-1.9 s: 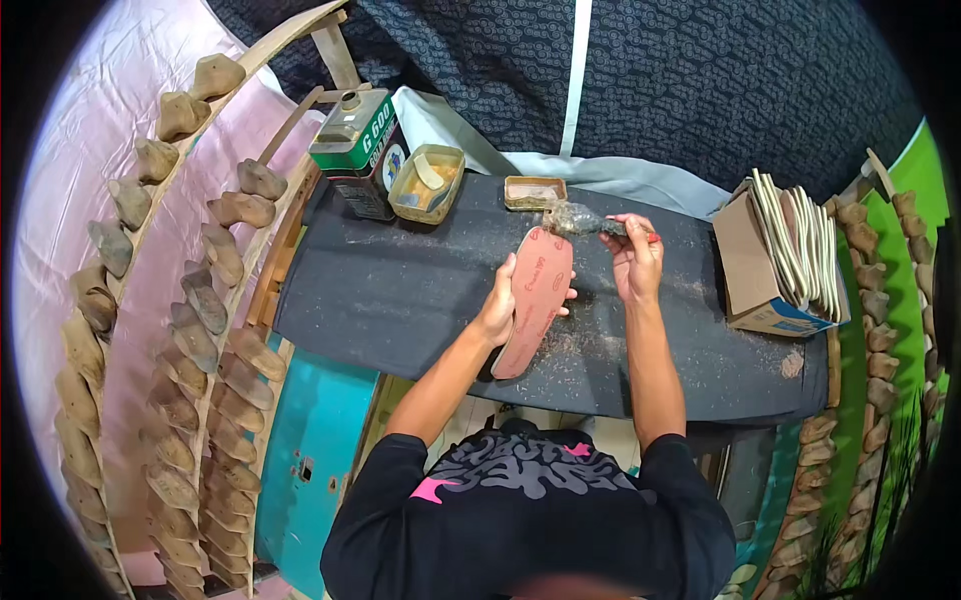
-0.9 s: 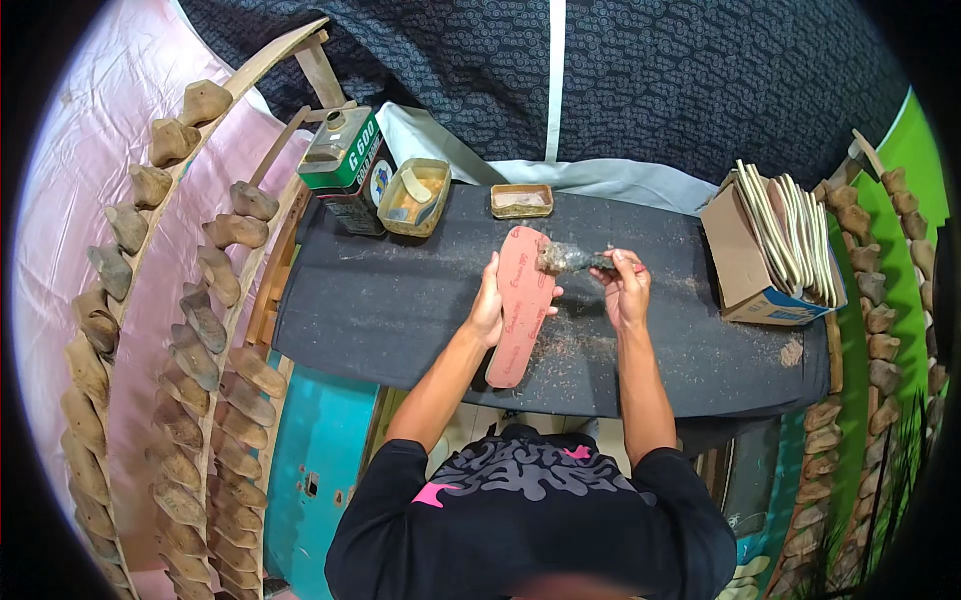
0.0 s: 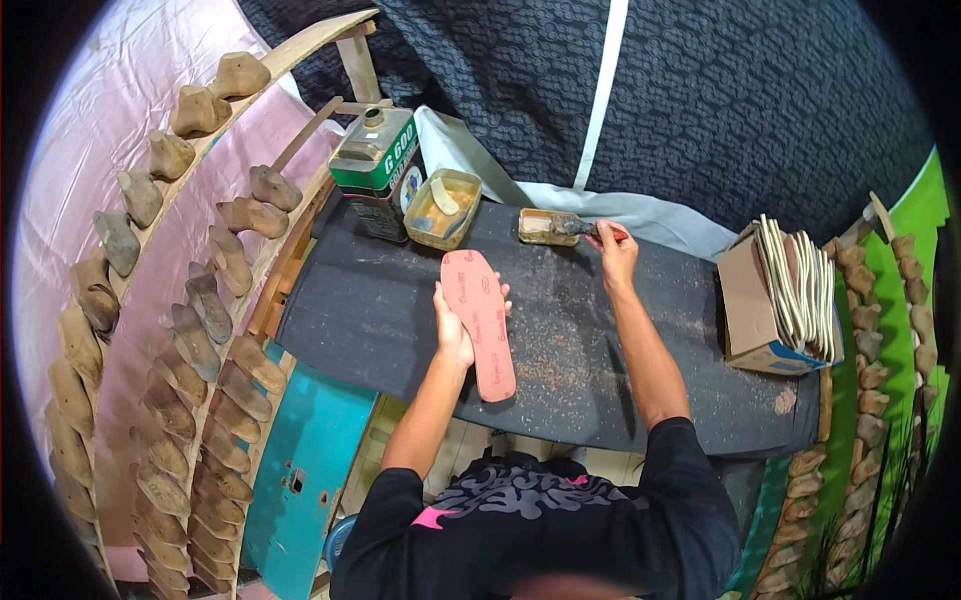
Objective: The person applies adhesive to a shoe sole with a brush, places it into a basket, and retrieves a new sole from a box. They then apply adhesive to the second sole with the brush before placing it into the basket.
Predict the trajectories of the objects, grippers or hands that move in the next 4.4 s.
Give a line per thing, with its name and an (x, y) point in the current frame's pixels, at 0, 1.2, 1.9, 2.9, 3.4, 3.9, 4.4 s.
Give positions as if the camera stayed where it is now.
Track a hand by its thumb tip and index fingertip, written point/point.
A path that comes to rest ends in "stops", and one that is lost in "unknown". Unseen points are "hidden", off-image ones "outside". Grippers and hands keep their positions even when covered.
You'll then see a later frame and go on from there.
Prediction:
pink shoe sole: (479, 322) (487, 350) (506, 500) outside (407, 575) (389, 547) (376, 539)
left hand: (438, 281)/(480, 265) (446, 314)/(495, 297) (489, 488)/(462, 467) (419, 594)/(400, 583) (419, 563)/(408, 555) (407, 540)/(402, 542) (405, 538)/(386, 539)
right hand: (603, 222)/(598, 221) (523, 349)/(518, 334) (516, 471)/(507, 456) (434, 587)/(413, 566) (437, 556)/(413, 536) (418, 532)/(397, 514) (422, 540)/(399, 519)

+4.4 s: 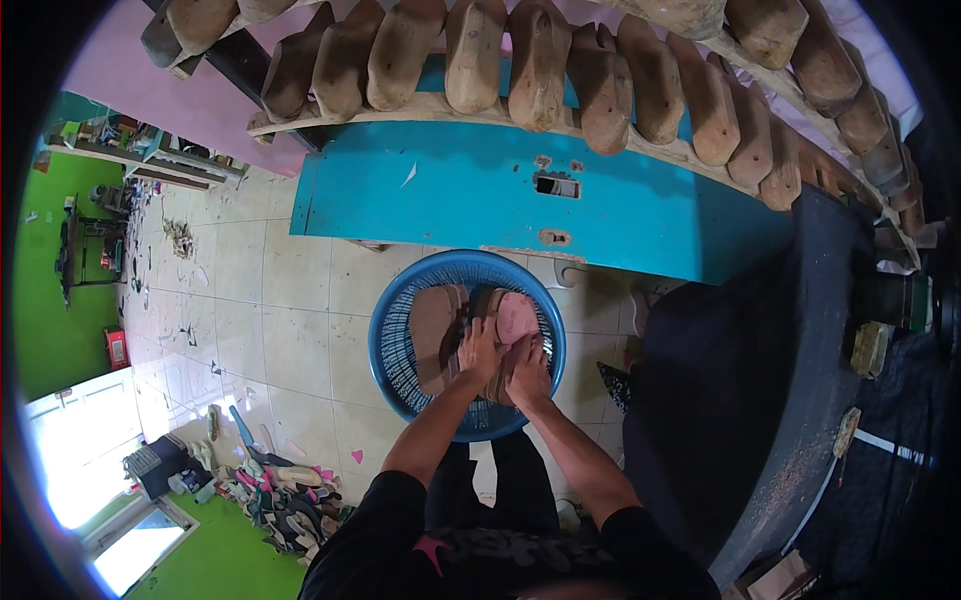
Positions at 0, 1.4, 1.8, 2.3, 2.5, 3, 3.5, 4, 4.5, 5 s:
pink shoe sole: (517, 330) (515, 338) (525, 354) stops
left hand: (505, 347)/(491, 320) (500, 346)/(496, 306) (481, 390)/(476, 360) (569, 414)/(577, 392) (657, 462)/(667, 447) (749, 561)/(758, 554) (783, 577)/(790, 575) (806, 584)/(812, 581) (804, 581)/(814, 573) (806, 594)/(817, 587)
right hand: (511, 369)/(534, 333) (512, 365)/(533, 330) (524, 414)/(544, 387) (620, 488)/(641, 475) (664, 537)/(682, 528) outside outside outside outside outside

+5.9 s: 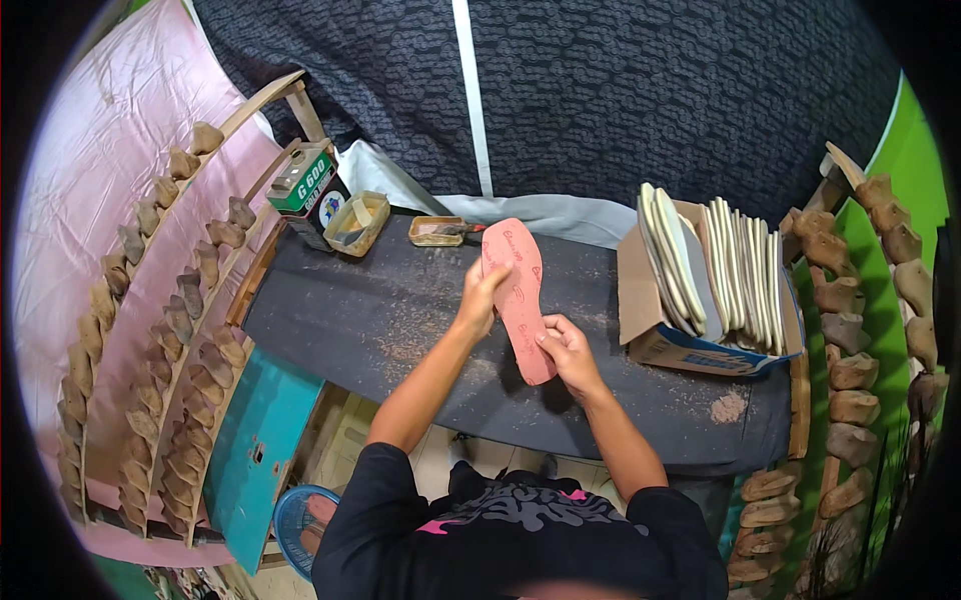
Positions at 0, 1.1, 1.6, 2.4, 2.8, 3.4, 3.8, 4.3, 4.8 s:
red-handled glue brush: (458, 229) (471, 232) (433, 215) (440, 243) (417, 268) (422, 262) (418, 269) (400, 313) (406, 318)
pink shoe sole: (518, 298) (381, 297) (381, 293) (399, 300) (396, 306) (404, 315) stops
left hand: (509, 262)/(501, 244) (355, 279)/(385, 270) (354, 274)/(387, 263) (372, 271)/(412, 267) (368, 276)/(408, 272) (375, 281)/(423, 286) (382, 282)/(422, 288) stops
right hand: (539, 334)/(533, 326) (486, 226)/(490, 231) (466, 210)/(463, 208) (467, 240)/(467, 239) (451, 258)/(448, 261) (458, 260)/(453, 262) (452, 262)/(448, 265) (436, 299)/(432, 305) (440, 303)/(436, 306)

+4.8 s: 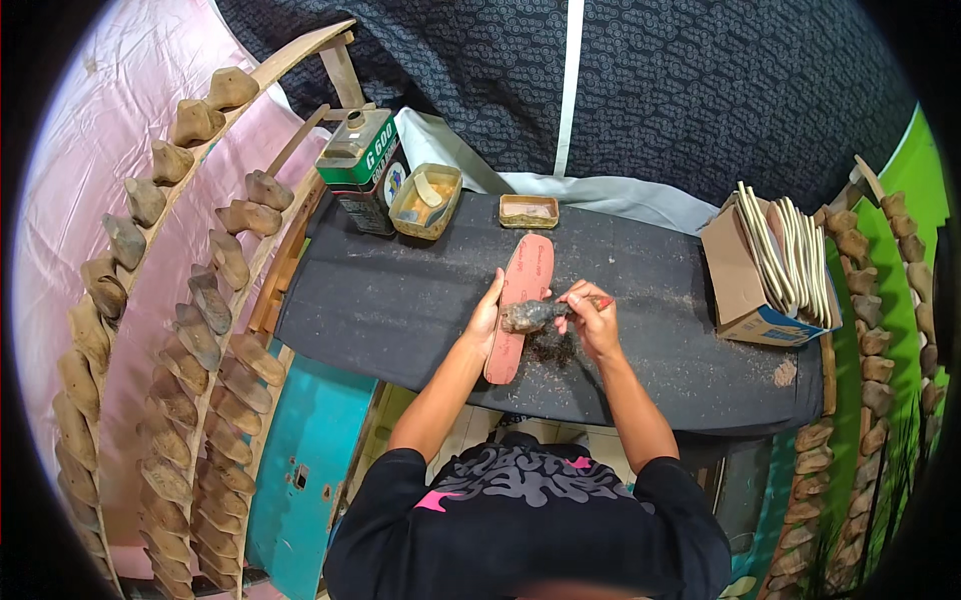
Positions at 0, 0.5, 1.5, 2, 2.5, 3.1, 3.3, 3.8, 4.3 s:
red-handled glue brush: (554, 310) (554, 315) (553, 302) (546, 309) (547, 333) (604, 300) (613, 336) (666, 326) (676, 340)
pink shoe sole: (517, 307) (518, 308) (510, 270) (511, 260) (517, 264) (552, 271) (568, 278) (615, 303) (629, 336)
left hand: (498, 267)/(538, 274) (497, 268)/(537, 275) (486, 267)/(521, 263) (483, 253)/(526, 256) (491, 258)/(536, 260) (526, 269)/(562, 264) (542, 276)/(578, 274) (592, 303)/(616, 299) (602, 311)/(630, 306)
right hand: (576, 291)/(569, 294) (571, 301)/(566, 309) (580, 294)/(571, 296) (573, 296)/(565, 302) (569, 312)/(564, 320) (628, 292)/(622, 300) (633, 317)/(628, 325) (683, 316)/(676, 322) (692, 323)/(686, 331)

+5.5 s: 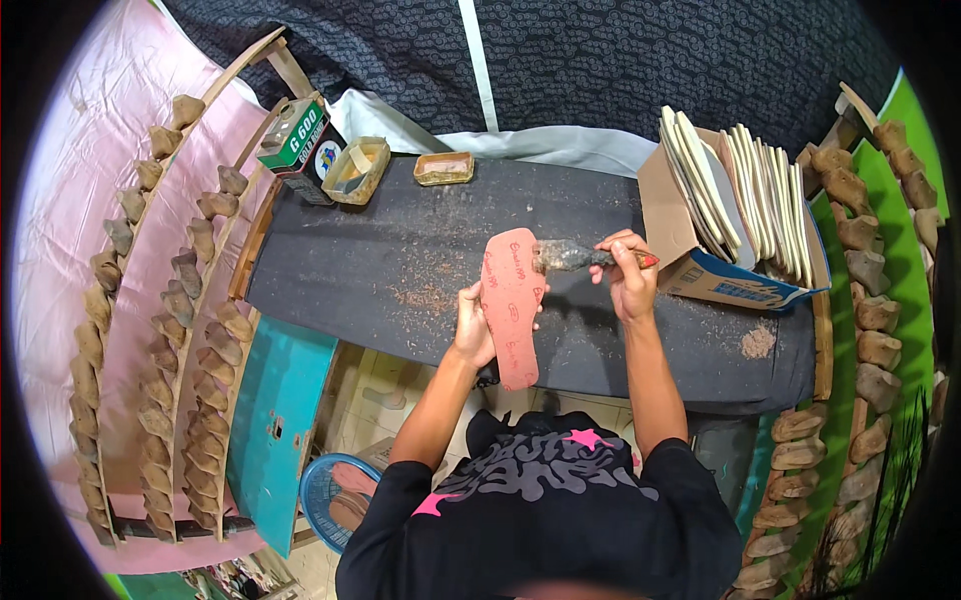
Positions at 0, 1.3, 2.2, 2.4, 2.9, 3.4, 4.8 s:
red-handled glue brush: (590, 258) (569, 261) (581, 252) (572, 273) (578, 282) (573, 279) (592, 275)
pink shoe sole: (512, 309) (527, 306) (521, 304) (521, 299) (534, 293) (533, 282) (535, 279)
left hand: (476, 278)/(525, 271) (495, 262)/(547, 267) (483, 261)/(541, 266) (482, 253)/(539, 257) (501, 242)/(556, 252) (501, 230)/(550, 236) (511, 228)/(559, 240)
right hand: (611, 250)/(603, 259) (597, 240)/(590, 247) (600, 236)/(593, 244) (595, 251)/(589, 259) (597, 256)/(593, 263) (592, 257)/(586, 263) (616, 248)/(612, 253)

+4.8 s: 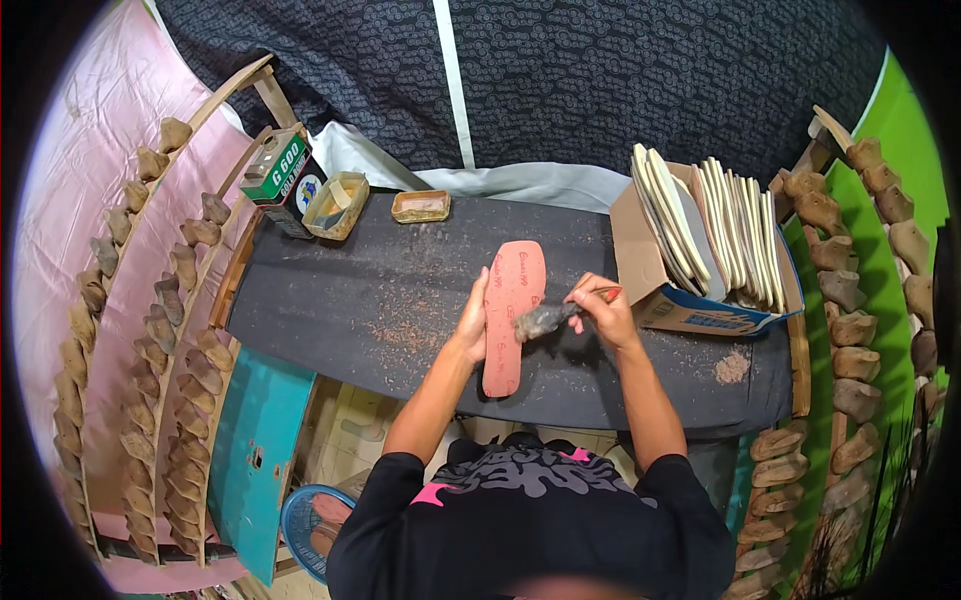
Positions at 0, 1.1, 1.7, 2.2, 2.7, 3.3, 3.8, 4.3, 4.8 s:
red-handled glue brush: (565, 312) (588, 256) (559, 305) (551, 324) (576, 290) (584, 309) (593, 325) (566, 304) (502, 332)
pink shoe sole: (509, 316) (528, 318) (516, 317) (513, 288) (531, 276) (534, 273) (536, 272) (528, 285) (468, 280)
left hand: (485, 267)/(532, 278) (500, 267)/(548, 277) (487, 264)/(538, 275) (482, 237)/(534, 248) (501, 218)/(551, 233) unknown
right hand: (588, 286)/(583, 290) (620, 246)/(615, 250) (585, 280)/(581, 288) (568, 296)/(567, 305) (594, 274)/(590, 282) (607, 291)/(603, 299) (610, 307)/(608, 316) (591, 293)/(586, 302) (515, 307)/(515, 317)

